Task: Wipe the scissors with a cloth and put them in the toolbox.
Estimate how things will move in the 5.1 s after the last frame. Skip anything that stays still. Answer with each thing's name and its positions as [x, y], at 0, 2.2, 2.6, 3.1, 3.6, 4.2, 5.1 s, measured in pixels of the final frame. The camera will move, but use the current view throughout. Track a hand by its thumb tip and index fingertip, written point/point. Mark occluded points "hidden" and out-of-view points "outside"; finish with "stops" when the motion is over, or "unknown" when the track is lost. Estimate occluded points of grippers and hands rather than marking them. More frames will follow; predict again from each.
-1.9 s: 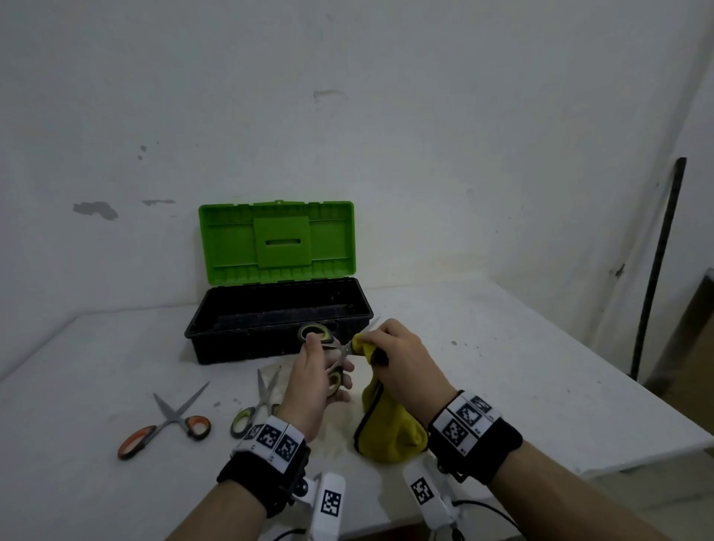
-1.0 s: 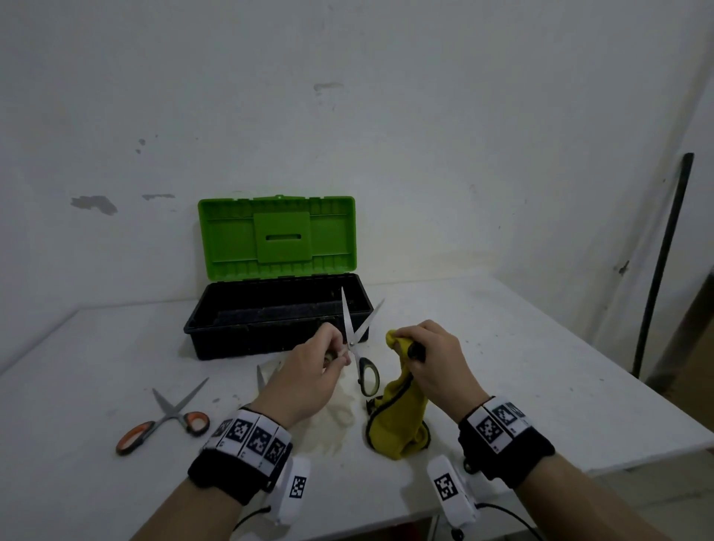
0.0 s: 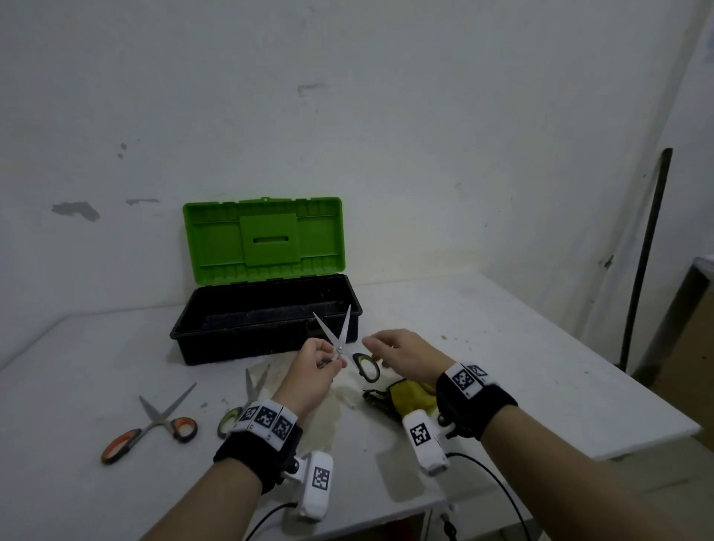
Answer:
green-handled scissors: [251, 402] [251, 402] [251, 402] [251, 402] [254, 403] [250, 389] [319, 358]
yellow and black cloth: [404, 398] [404, 398] [404, 398] [404, 398] [404, 393] [393, 368] [351, 406]
left hand: [340, 356]/[334, 352] [182, 323]/[188, 329] [177, 321]/[189, 329] [233, 338]/[224, 338] [250, 393]/[238, 405] [243, 391]/[239, 403] [322, 373]/[320, 376]
right hand: [363, 341]/[366, 349] [293, 328]/[302, 323] [298, 314]/[305, 312] [346, 309]/[345, 310] [405, 397]/[407, 391] [392, 326]/[395, 332] [326, 373]/[318, 365]

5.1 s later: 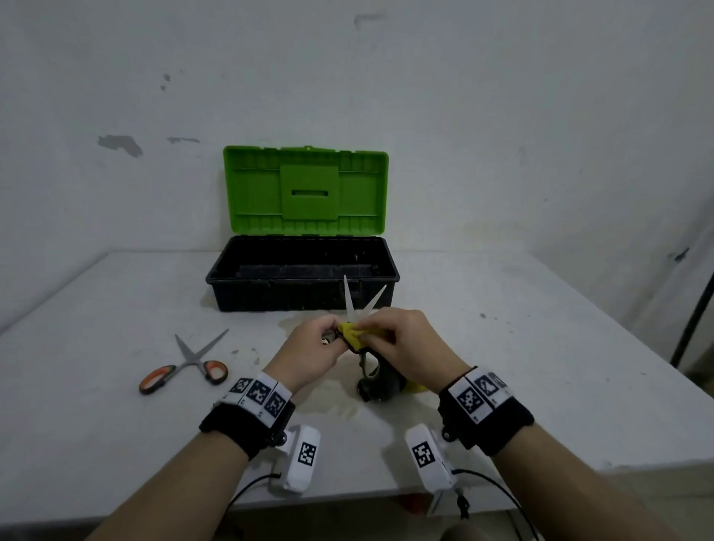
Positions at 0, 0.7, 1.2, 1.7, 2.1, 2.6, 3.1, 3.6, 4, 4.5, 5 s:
yellow and black cloth: [382, 374] [394, 370] [418, 351] [421, 358] [418, 368] [410, 361] [417, 358] [415, 365] [419, 365] [406, 370] [393, 374]
left hand: [355, 336]/[352, 339] [371, 334]/[372, 335] [374, 334]/[351, 347] [370, 336]/[350, 346] [374, 337]/[352, 344] [362, 335]/[341, 345] [365, 340]/[345, 350] [367, 342]/[346, 351] [364, 338]/[345, 350] [364, 328]/[359, 343] [367, 326]/[367, 333]
right hand: [360, 338]/[353, 328] [371, 321]/[362, 313] [410, 281]/[404, 283] [409, 285]/[399, 288] [395, 298]/[387, 299] [389, 288]/[382, 294] [406, 287]/[398, 293] [395, 294]/[389, 297] [403, 295]/[397, 296] [387, 323]/[381, 306] [369, 326]/[373, 310]

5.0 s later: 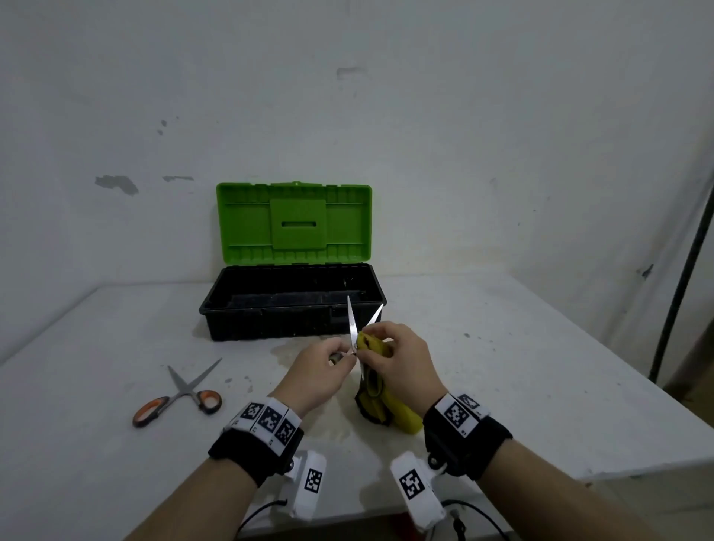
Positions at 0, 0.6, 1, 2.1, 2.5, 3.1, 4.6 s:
green-handled scissors: [355, 348] [354, 332] [345, 336] [342, 335] [347, 338] [348, 338] [359, 346]
yellow and black cloth: [384, 395] [388, 394] [385, 396] [390, 396] [400, 379] [398, 391] [407, 398]
left hand: [356, 349]/[357, 356] [348, 327]/[346, 329] [345, 326]/[348, 328] [341, 327]/[343, 336] [344, 331]/[347, 340] [350, 332]/[352, 338] [356, 339]/[357, 347]
right hand: [359, 349]/[362, 333] [368, 339]/[365, 335] [361, 341]/[360, 338] [364, 340]/[357, 337] [385, 309]/[379, 312] [372, 328]/[366, 331] [387, 328]/[377, 333]

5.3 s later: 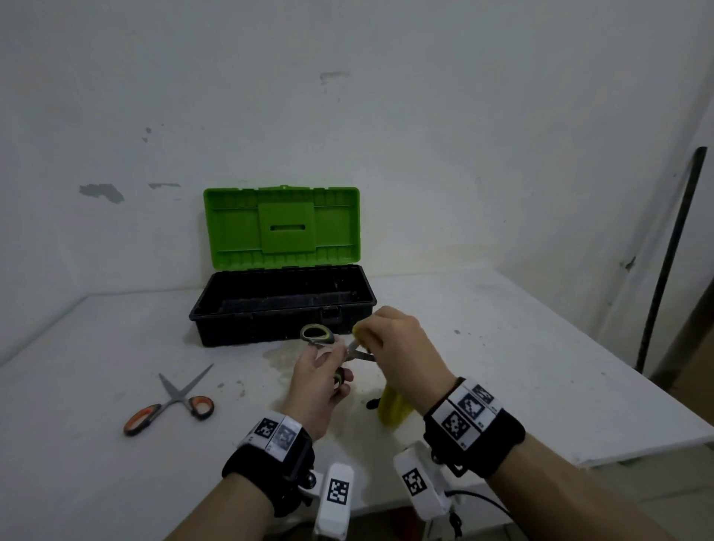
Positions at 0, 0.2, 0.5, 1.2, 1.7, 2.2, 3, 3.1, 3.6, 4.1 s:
yellow and black cloth: [392, 402] [391, 415] [390, 415] [398, 404] [388, 419] [391, 421] [390, 421] [394, 415] [397, 423] [392, 422]
left hand: [343, 341]/[345, 343] [328, 331]/[344, 343] [320, 333]/[337, 348] [300, 331]/[319, 340] [320, 336]/[338, 339] [319, 332]/[340, 333] [326, 337]/[348, 335] [316, 334]/[338, 335] [321, 331]/[342, 335] [324, 334]/[353, 333]
right hand: [364, 332]/[358, 341] [360, 347]/[356, 359] [356, 352]/[352, 361] [377, 333]/[372, 345] [344, 346]/[339, 344] [341, 356]/[333, 357] [347, 358]/[340, 362] [358, 349]/[355, 355] [351, 357]/[345, 361] [355, 363]/[346, 366]

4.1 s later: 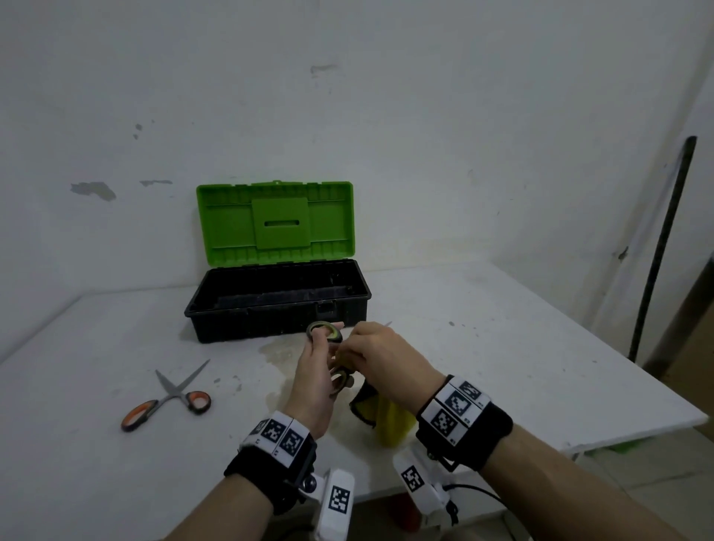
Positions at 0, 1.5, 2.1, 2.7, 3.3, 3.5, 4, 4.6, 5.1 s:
green-handled scissors: [335, 350] [337, 347] [336, 339] [342, 347] [352, 363] stops
yellow and black cloth: [386, 412] [390, 411] [405, 385] [406, 388] [394, 409] [393, 410] [395, 407] [397, 400] [404, 395]
left hand: [318, 326]/[346, 325] [319, 324]/[344, 326] [305, 312]/[337, 346] [339, 345]/[333, 333] [353, 360]/[354, 353] [353, 362]/[347, 357] [353, 363]/[348, 361] [351, 365]/[344, 360] [351, 369]/[345, 362]
right hand: [349, 354]/[340, 358] [356, 341]/[352, 347] [412, 301]/[405, 313] [400, 317]/[389, 325] [360, 355]/[355, 348] [359, 358]/[352, 351] [368, 341]/[362, 339] [383, 327]/[378, 332] [391, 320]/[383, 323]

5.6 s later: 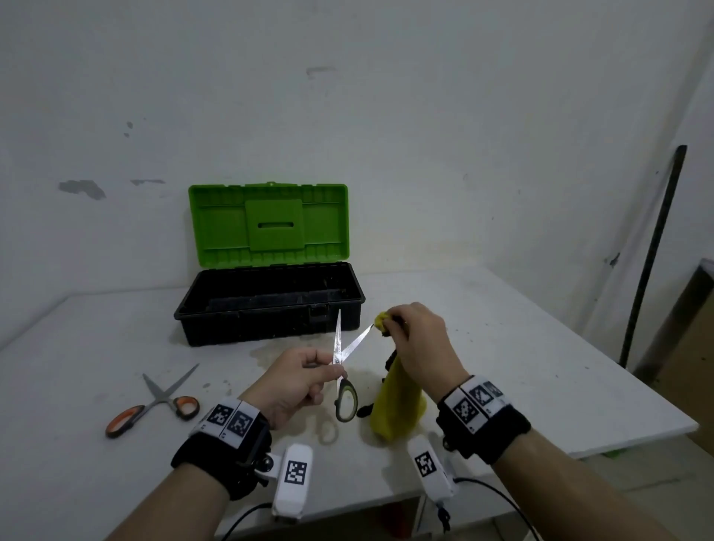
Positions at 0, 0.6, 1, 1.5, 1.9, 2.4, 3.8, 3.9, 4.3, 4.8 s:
green-handled scissors: [339, 365] [348, 374] [346, 372] [344, 373] [348, 368] [339, 367] [330, 351] stops
yellow and black cloth: [397, 394] [391, 419] [389, 419] [389, 417] [388, 416] [387, 415] [384, 413] [384, 414] [387, 411] [394, 392]
left hand: [341, 371]/[339, 368] [351, 379]/[343, 373] [349, 375]/[343, 371] [338, 375]/[346, 361] [346, 356]/[324, 331] [325, 334]/[331, 341] [334, 342]/[340, 352] stops
right hand: [389, 319]/[383, 324] [364, 346]/[362, 356] [361, 349]/[358, 356] [362, 348]/[359, 354] [366, 341]/[359, 344] [363, 340]/[359, 340] [359, 340]/[350, 340] [360, 339]/[350, 338] [367, 341]/[363, 345] [386, 325]/[379, 331]

